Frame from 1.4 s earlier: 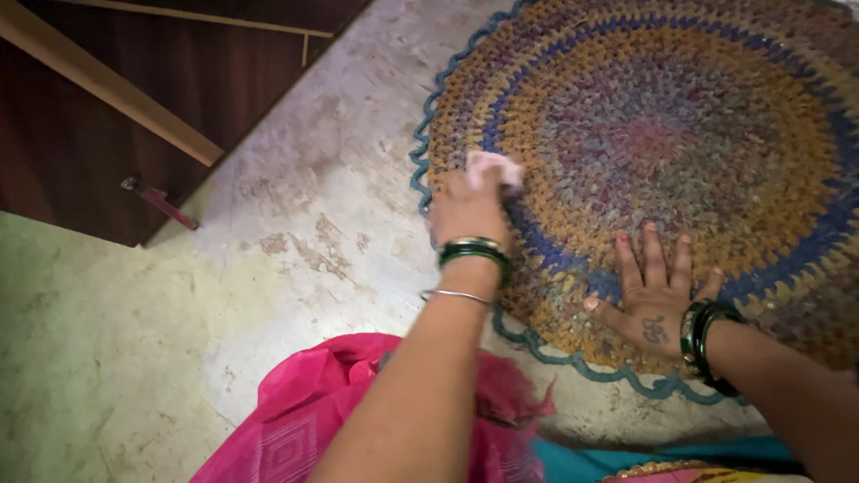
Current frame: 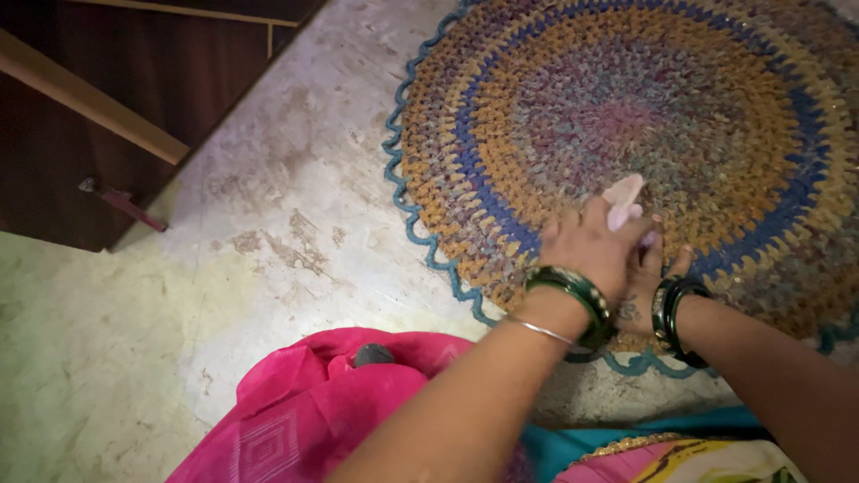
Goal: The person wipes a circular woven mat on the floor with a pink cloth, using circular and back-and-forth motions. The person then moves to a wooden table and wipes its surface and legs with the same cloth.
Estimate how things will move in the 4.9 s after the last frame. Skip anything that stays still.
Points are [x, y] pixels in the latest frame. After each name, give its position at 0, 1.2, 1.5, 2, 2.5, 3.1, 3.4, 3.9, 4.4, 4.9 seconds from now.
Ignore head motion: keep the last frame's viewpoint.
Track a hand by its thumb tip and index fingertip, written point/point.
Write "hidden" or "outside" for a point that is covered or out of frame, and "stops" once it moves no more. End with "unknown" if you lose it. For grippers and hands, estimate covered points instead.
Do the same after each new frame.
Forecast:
small pink cloth: [624, 203] [643, 197] [503, 164] [613, 210] [645, 214] [601, 122] [691, 118] [610, 91] [555, 19] outside
left hand: [621, 230]/[633, 208] [605, 230]/[629, 211] [483, 176]/[494, 177] [579, 226]/[603, 213] [599, 236]/[623, 217] [628, 194]/[589, 115] [615, 235]/[592, 161] [634, 190]/[602, 138] [630, 109]/[596, 69] [709, 150]/[687, 87]
right hand: [583, 311]/[599, 234] [567, 296]/[587, 231] [561, 288]/[592, 219] [564, 297]/[594, 233] [570, 310]/[591, 244] [615, 173]/[614, 153] [673, 133]/[714, 67] [639, 121]/[609, 99] [598, 41]/[560, 25] [653, 1]/outside

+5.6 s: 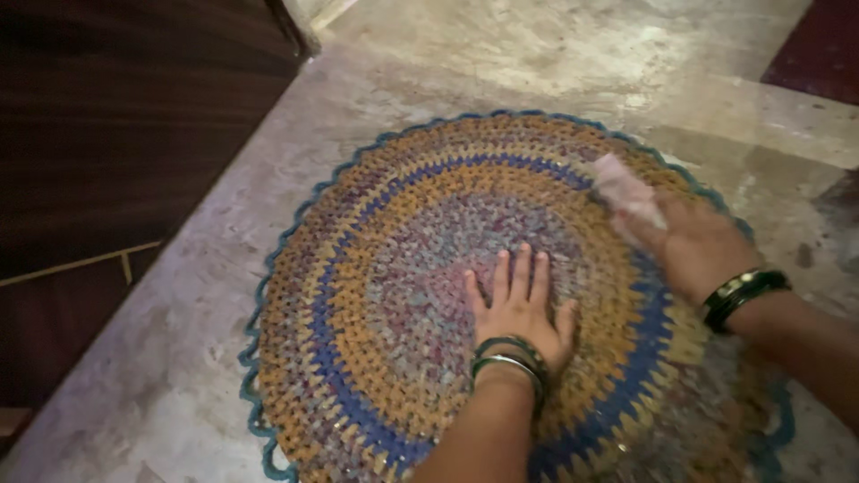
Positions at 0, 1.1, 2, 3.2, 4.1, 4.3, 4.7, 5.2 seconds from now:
small pink cloth: [625, 192] [700, 239] [597, 326] outside [463, 352] [438, 431] [479, 354] [454, 345]
left hand: [569, 304]/[538, 251] [567, 303]/[539, 256] [570, 389]/[558, 337] outside/[384, 416] [321, 434]/[326, 392] [338, 440]/[346, 399] [336, 439]/[339, 400] [326, 437]/[330, 401]
right hand: [628, 235]/[614, 206] [705, 256]/[717, 240] [611, 342]/[573, 274] outside/[372, 448] [460, 429]/[453, 376] outside/[381, 474] [480, 396]/[465, 365] [455, 355]/[448, 321]

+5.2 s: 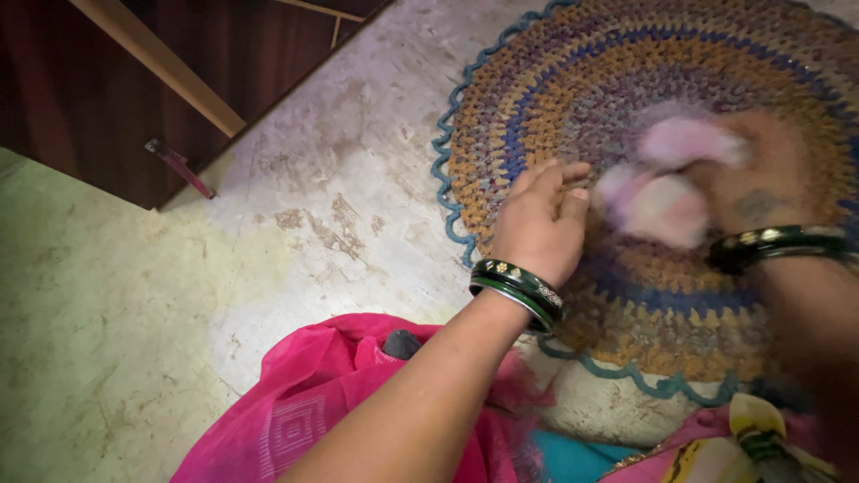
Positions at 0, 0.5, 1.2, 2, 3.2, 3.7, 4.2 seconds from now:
small pink cloth: [664, 181] [609, 285] [621, 202] [566, 289] [580, 211] [595, 305] hidden
left hand: [579, 190]/[581, 168] [607, 180]/[565, 163] [584, 197]/[560, 182] [576, 192]/[566, 176] [525, 147]/[583, 168] [592, 219]/[571, 197] [604, 206]/[588, 189]
right hand: [667, 188]/[665, 160] [595, 225]/[580, 211] [643, 233]/[635, 172] [562, 316]/[542, 246] [565, 237]/[560, 174] [566, 300]/[563, 278] [578, 310]/[567, 284]

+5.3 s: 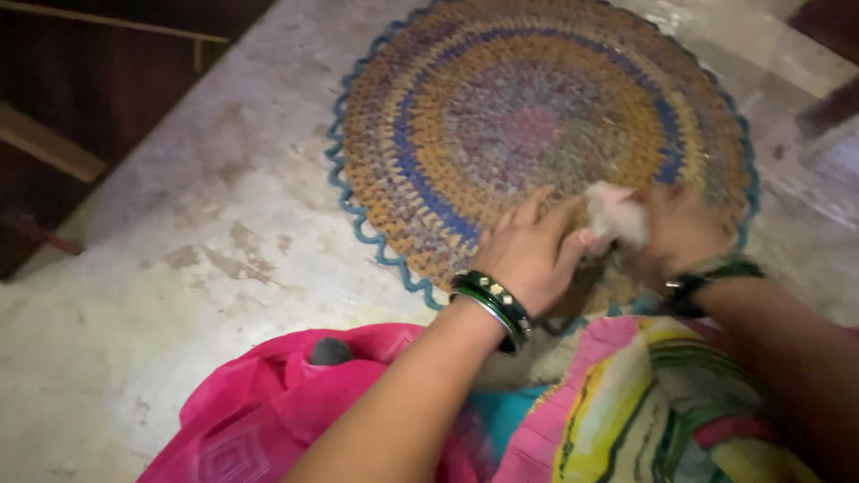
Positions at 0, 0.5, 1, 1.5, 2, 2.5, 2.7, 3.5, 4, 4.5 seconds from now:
small pink cloth: [615, 216] [586, 182] [567, 219] [547, 313] [548, 207] [546, 195] [514, 202] [535, 194] [531, 253] [532, 220]
left hand: [584, 238]/[572, 198] [558, 246]/[542, 206] [554, 236]/[542, 195] [552, 225]/[541, 188] [553, 220]/[542, 184] [531, 208]/[492, 163] [501, 199]/[489, 172] [513, 214]/[518, 182] [512, 209]/[514, 179] [520, 209]/[513, 181]
right hand: [627, 252]/[637, 196] [587, 221]/[586, 173] [556, 232]/[550, 192] [506, 300]/[484, 274] [556, 263]/[540, 248] [546, 198]/[531, 166] [518, 254]/[513, 143] [542, 232]/[518, 188] [525, 266]/[501, 237] [517, 327]/[491, 308]

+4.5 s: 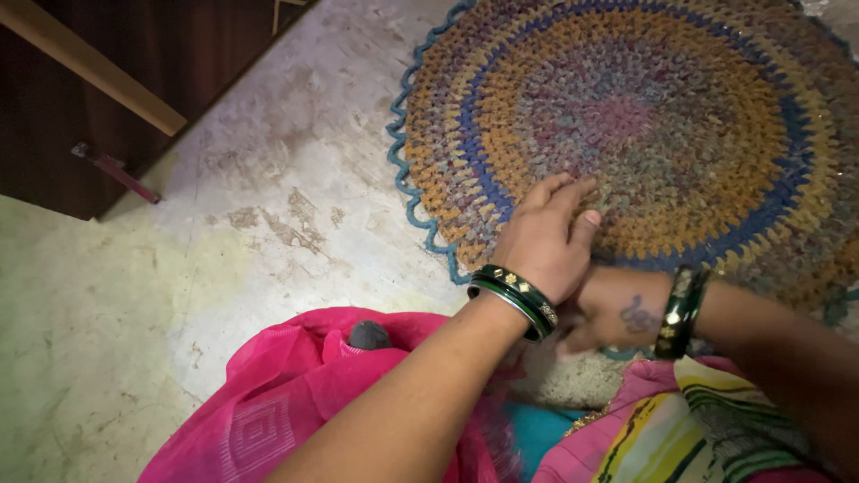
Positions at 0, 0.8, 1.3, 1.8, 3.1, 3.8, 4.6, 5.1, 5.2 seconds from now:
small pink cloth: [601, 225] [612, 168] [597, 238] hidden [608, 245] [646, 216] [618, 166] [626, 200] [625, 207]
left hand: [592, 213]/[588, 180] [592, 211]/[585, 180] [592, 210]/[586, 177] [595, 212]/[586, 181] [608, 191]/[569, 157] [621, 298]/[607, 250] [570, 278]/[565, 216] [554, 288]/[572, 241] [553, 291]/[569, 242]
right hand: [565, 338]/[539, 313] [634, 244]/[623, 169] [591, 261]/[561, 214] [550, 324]/[519, 307] [595, 235]/[580, 203] [663, 253]/[666, 196] [629, 210]/[640, 156] [615, 217]/[642, 190] [617, 236]/[630, 204]

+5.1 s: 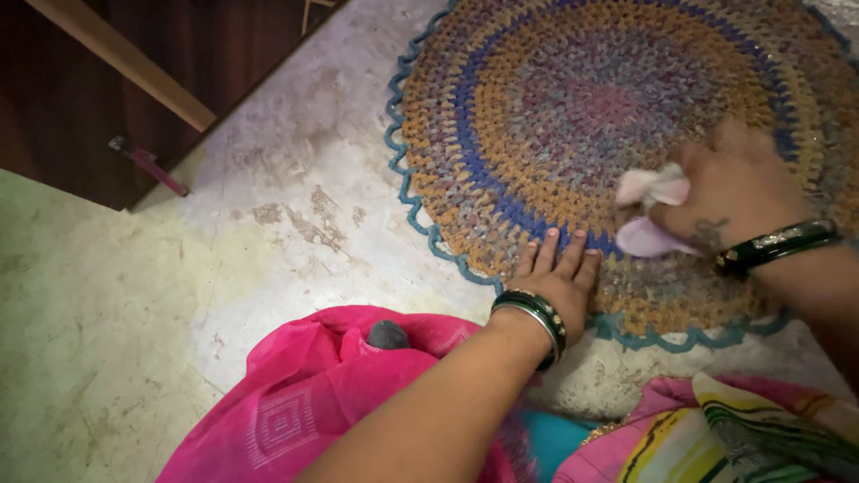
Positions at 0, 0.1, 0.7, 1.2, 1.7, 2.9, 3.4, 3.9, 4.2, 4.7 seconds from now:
small pink cloth: [652, 208] [650, 215] [642, 233] [673, 204] [669, 190] [653, 171] [645, 192] [610, 263] [657, 228] [675, 211]
left hand: [574, 294]/[593, 247] [573, 297]/[591, 249] [577, 281]/[576, 232] [596, 308]/[564, 229] [597, 311]/[566, 232] [598, 315]/[565, 233] [598, 309]/[566, 229] [595, 307]/[563, 231] [595, 310]/[564, 231] [593, 299]/[571, 221]
right hand: [641, 225]/[668, 198] [642, 244]/[656, 211] [649, 267]/[653, 213] [665, 245]/[683, 184] [656, 229]/[683, 165] [645, 222]/[670, 170] [629, 223]/[654, 211] [614, 297]/[623, 259] [674, 276]/[685, 209] [686, 257]/[701, 202]

